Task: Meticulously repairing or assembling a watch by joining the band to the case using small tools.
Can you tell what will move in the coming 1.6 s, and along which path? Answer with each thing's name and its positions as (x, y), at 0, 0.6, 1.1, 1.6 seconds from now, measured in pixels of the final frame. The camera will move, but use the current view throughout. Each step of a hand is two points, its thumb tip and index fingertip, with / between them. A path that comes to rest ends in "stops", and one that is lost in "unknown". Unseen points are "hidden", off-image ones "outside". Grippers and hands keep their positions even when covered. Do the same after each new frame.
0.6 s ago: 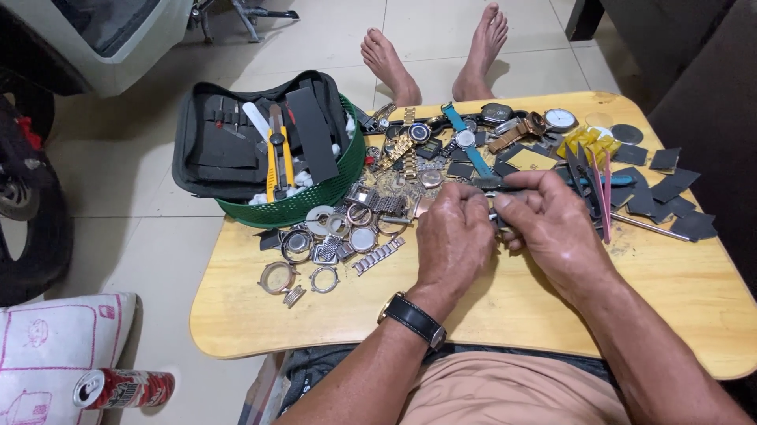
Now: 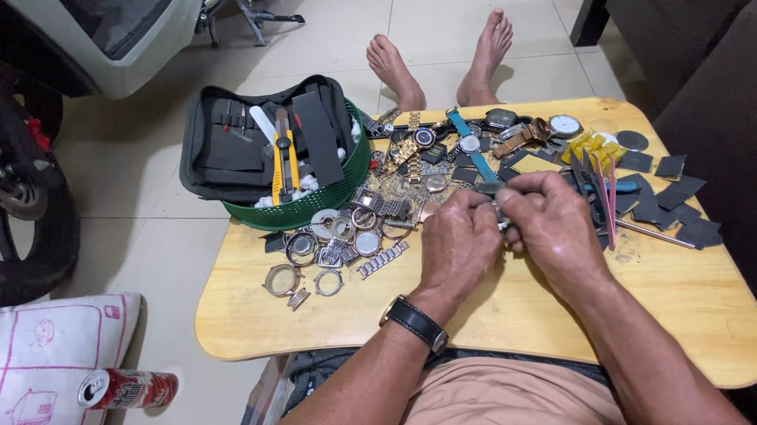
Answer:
right hand: (503, 195)/(513, 184) (501, 203)/(506, 193) (508, 194)/(519, 182) (499, 210)/(507, 188)

